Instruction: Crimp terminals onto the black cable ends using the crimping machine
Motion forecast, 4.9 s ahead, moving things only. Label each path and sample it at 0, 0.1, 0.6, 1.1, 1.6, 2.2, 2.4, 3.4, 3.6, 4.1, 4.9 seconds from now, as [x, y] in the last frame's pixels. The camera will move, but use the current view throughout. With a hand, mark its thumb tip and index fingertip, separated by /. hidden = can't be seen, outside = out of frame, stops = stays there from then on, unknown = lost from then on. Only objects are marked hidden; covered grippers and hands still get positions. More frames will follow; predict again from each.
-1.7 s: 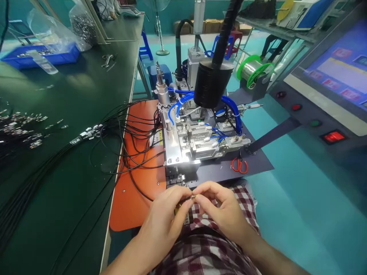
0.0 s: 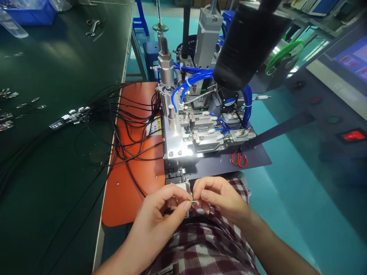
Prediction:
left hand: [193, 202]/[192, 206] [192, 199]/[190, 204] [186, 190]/[182, 196] [184, 186]/[181, 193] [185, 187]/[181, 193] [186, 190]/[184, 195] [186, 191]/[184, 195] [187, 193]/[184, 200] [188, 193]/[185, 200] [190, 199]/[187, 205] [193, 209]/[191, 215]
right hand: [198, 194]/[196, 200] [196, 194]/[195, 197] [189, 191]/[186, 189] [190, 191]/[183, 185] [193, 194]/[184, 190] [187, 187]/[192, 195] [186, 187]/[192, 196] [187, 190]/[193, 198] [188, 189]/[193, 197] [188, 191]/[193, 198] [195, 194]/[198, 202]

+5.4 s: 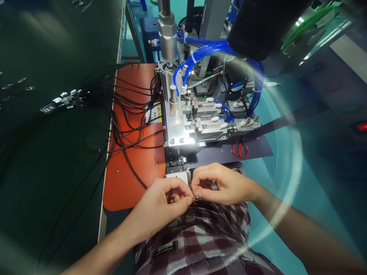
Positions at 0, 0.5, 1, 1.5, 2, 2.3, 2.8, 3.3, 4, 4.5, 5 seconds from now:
left hand: [195, 200]/[193, 205] [195, 199]/[193, 205] [193, 201]/[192, 206] [192, 196]/[187, 202] [187, 185]/[185, 194] [187, 188]/[185, 195] [187, 185]/[183, 194] [190, 184]/[185, 192] [189, 183]/[183, 191] [188, 184]/[185, 193] [187, 185]/[189, 188]
right hand: [196, 192]/[197, 198] [202, 195]/[198, 201] [201, 195]/[198, 201] [196, 188]/[194, 193] [191, 184]/[192, 189] [193, 181]/[196, 188] [187, 184]/[191, 188] [187, 183]/[191, 189] [188, 183]/[191, 189] [192, 181]/[191, 182] [190, 180]/[193, 187]

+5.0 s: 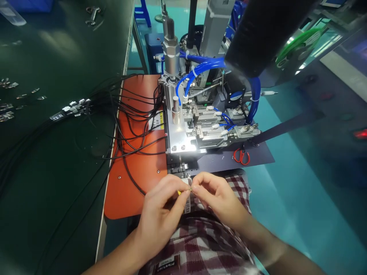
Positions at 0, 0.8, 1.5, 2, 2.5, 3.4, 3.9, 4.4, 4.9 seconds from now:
black cable with colored wire ends: [132, 177] [121, 175] stops
left hand: [189, 192]/[191, 195] [177, 170]/[184, 170] [173, 172]/[185, 166] [173, 173]/[184, 166] [174, 172]/[185, 166] [174, 173]/[185, 166] stops
right hand: [192, 186]/[195, 194] [190, 164]/[193, 171] [188, 162]/[191, 169] [190, 164]/[191, 169] [189, 164]/[191, 169] [191, 164]/[192, 168] [188, 164]/[191, 170] [192, 164]/[191, 166] [192, 162]/[190, 165]

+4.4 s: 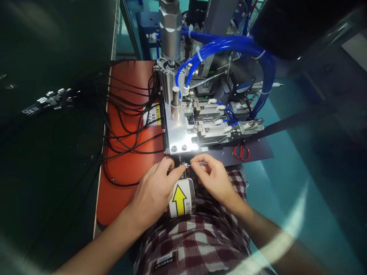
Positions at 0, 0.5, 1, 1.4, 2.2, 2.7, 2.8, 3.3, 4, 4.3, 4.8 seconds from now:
black cable with colored wire ends: [111, 181] [108, 182] [104, 184] [105, 185] [97, 184] [102, 185] [102, 184] [101, 190] [97, 194] [99, 218] [99, 197]
left hand: [175, 175]/[184, 167] [176, 175]/[185, 168] [175, 173]/[182, 169] [174, 172]/[182, 169] [173, 173]/[182, 169] [171, 173]/[182, 169] [171, 174]/[182, 168] [170, 178]/[181, 168] [172, 179]/[182, 166] [161, 191]/[166, 173] [140, 201]/[138, 177]
right hand: [192, 164]/[191, 166] [192, 162]/[190, 164] [187, 163]/[187, 168] [186, 163]/[186, 167] [190, 169]/[190, 174] [189, 167]/[191, 171] [189, 165]/[191, 171] [187, 161]/[190, 168] [190, 159]/[189, 169] [191, 162]/[190, 169] [207, 166]/[200, 174]

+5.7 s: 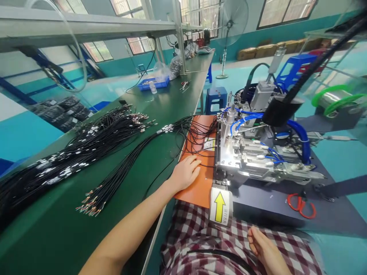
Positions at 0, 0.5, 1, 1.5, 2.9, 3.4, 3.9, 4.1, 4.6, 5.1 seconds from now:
black cable with colored wire ends: [158, 177] [179, 161] [200, 177] [270, 211] [193, 178] [193, 171] [194, 169] [193, 170] [194, 169] [191, 172]
left hand: [197, 168]/[201, 163] [183, 181]/[191, 181] [216, 202]/[221, 202] [164, 178]/[159, 179] [202, 163]/[202, 152] [233, 185]/[234, 185] [236, 189]/[232, 193] [236, 190]/[234, 195] [235, 187]/[234, 188] [234, 186]/[229, 194]
right hand: [251, 226]/[247, 235] [251, 221]/[249, 215] [235, 229]/[222, 236] [240, 190]/[237, 198] [220, 188]/[223, 193] [240, 185]/[235, 186] [243, 184]/[241, 190] [241, 184]/[238, 192] [236, 187]/[234, 193] [234, 195]/[235, 199]

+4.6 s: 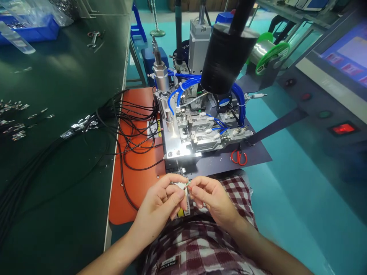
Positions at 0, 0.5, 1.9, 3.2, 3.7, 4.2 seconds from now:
left hand: [188, 190]/[188, 186] [187, 188]/[184, 198] [188, 188]/[189, 195] [189, 191]/[189, 198] [195, 199]/[195, 203] [187, 184]/[185, 189]
right hand: [189, 188]/[190, 193] [189, 196]/[191, 201] [192, 186]/[194, 192] [193, 190]/[194, 195] [193, 191]/[196, 197] [187, 186]/[186, 185]

